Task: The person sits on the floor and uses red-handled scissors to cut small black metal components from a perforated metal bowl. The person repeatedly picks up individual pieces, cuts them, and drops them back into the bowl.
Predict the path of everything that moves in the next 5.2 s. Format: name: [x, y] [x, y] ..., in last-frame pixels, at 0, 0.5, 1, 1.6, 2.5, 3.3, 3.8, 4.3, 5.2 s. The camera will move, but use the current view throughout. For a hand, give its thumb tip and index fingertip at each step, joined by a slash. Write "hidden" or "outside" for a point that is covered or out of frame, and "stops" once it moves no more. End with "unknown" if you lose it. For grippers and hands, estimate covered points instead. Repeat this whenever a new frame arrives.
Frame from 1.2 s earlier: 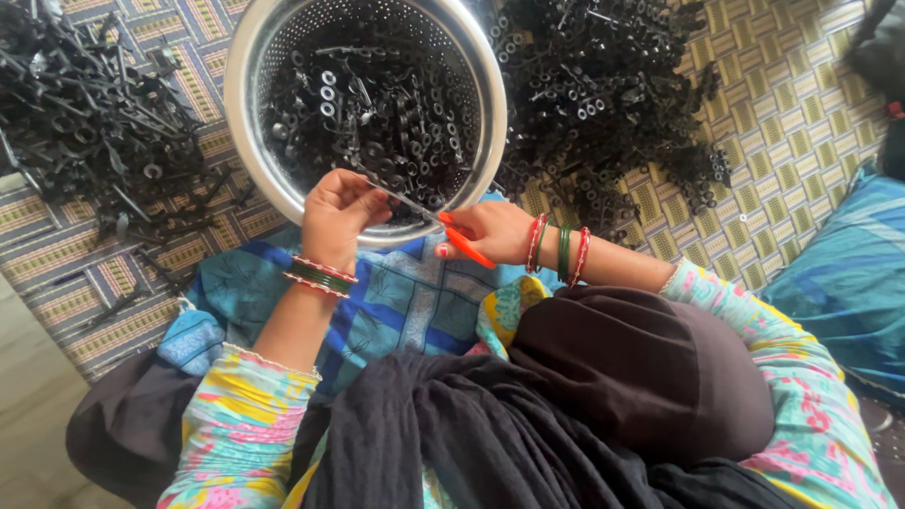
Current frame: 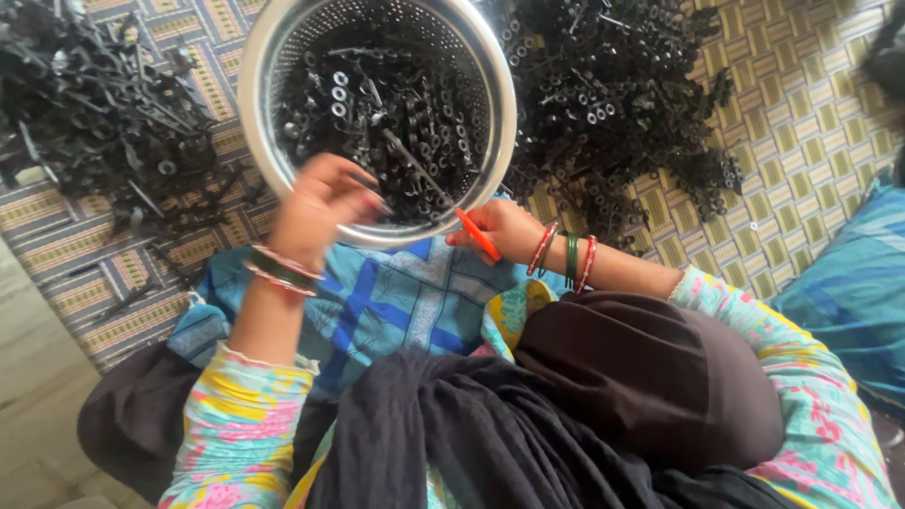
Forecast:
red-handled scissors: [454, 209] [454, 210] [436, 171] [450, 207] [447, 211] [452, 203] [445, 218] [444, 212] [458, 197]
black ring component cluster: hidden hidden [414, 191] [360, 159] [395, 191] [368, 183] [390, 193] [408, 193] hidden
left hand: [361, 190]/[358, 174] [318, 129]/[303, 103] [418, 197]/[405, 168] [376, 174]/[369, 161] [416, 202]/[408, 183] [390, 194]/[390, 174] [401, 184]/[393, 175] [414, 195]/[404, 190] [225, 108]/[261, 104]
right hand: [452, 241]/[469, 253] [454, 239]/[470, 250] [432, 216]/[435, 205] [449, 240]/[464, 212] [442, 244]/[460, 217] [443, 225]/[472, 244] [444, 254]/[459, 231] [443, 242]/[457, 241] [449, 225]/[464, 241]

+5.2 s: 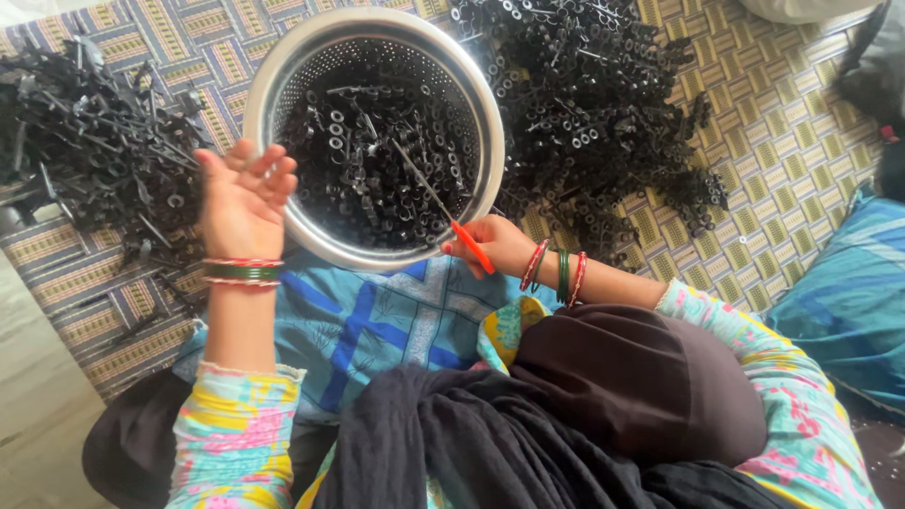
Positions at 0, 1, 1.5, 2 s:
black ring component cluster: hidden [371, 196] [361, 197] [378, 220]
left hand: [230, 145]/[263, 141] [369, 199]/[362, 192] [375, 203]/[367, 187] [411, 221]/[394, 201]
right hand: [444, 249]/[460, 264] [447, 251]/[458, 262] [447, 269]/[462, 246] [452, 260]/[462, 243]

